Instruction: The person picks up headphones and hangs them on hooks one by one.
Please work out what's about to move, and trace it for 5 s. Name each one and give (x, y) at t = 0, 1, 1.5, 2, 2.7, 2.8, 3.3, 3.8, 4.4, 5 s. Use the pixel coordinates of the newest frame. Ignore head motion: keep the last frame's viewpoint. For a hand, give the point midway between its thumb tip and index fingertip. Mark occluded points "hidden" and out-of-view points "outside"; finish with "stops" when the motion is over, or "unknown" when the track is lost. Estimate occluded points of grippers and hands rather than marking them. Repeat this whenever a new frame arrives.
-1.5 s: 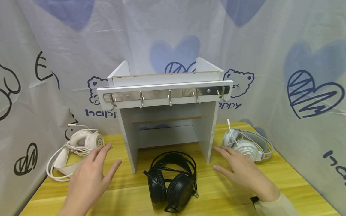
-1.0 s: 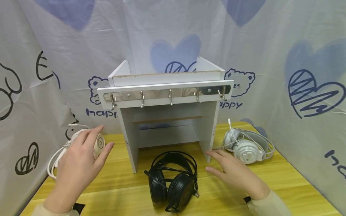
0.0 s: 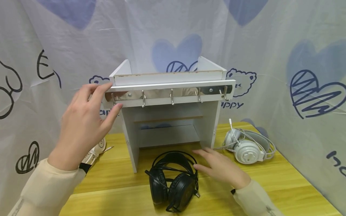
left hand: (119, 96) (138, 86) stops
right hand: (190, 155) (184, 155) (184, 154) (183, 150) (179, 147) (178, 147) (181, 151) (183, 150) (182, 150) (179, 147)

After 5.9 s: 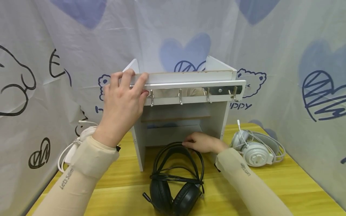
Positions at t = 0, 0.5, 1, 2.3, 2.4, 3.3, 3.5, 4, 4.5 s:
black headphones: (177, 179) (176, 181) (177, 181) (181, 179) (181, 179) (182, 176) (183, 174) (187, 169) (192, 163)
right hand: (183, 145) (179, 142) (178, 140) (182, 139) (182, 139) (183, 138) (184, 137) (188, 134) (192, 131)

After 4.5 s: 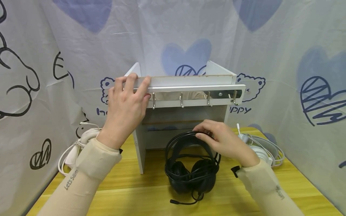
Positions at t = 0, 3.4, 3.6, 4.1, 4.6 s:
black headphones: (192, 165) (236, 138) stops
right hand: (193, 133) (240, 105) (241, 105) (242, 105) (244, 105)

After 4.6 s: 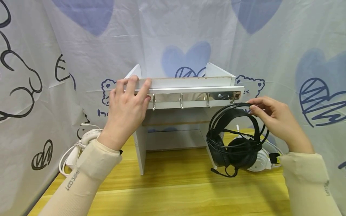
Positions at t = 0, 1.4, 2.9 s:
right hand: (244, 106) (244, 108) (266, 113)

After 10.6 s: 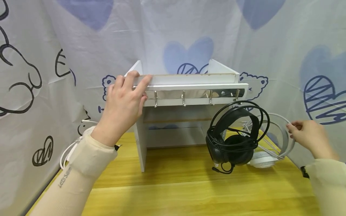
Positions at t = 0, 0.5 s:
white and gray headphones: (268, 144) (279, 140)
right hand: (282, 124) (297, 119)

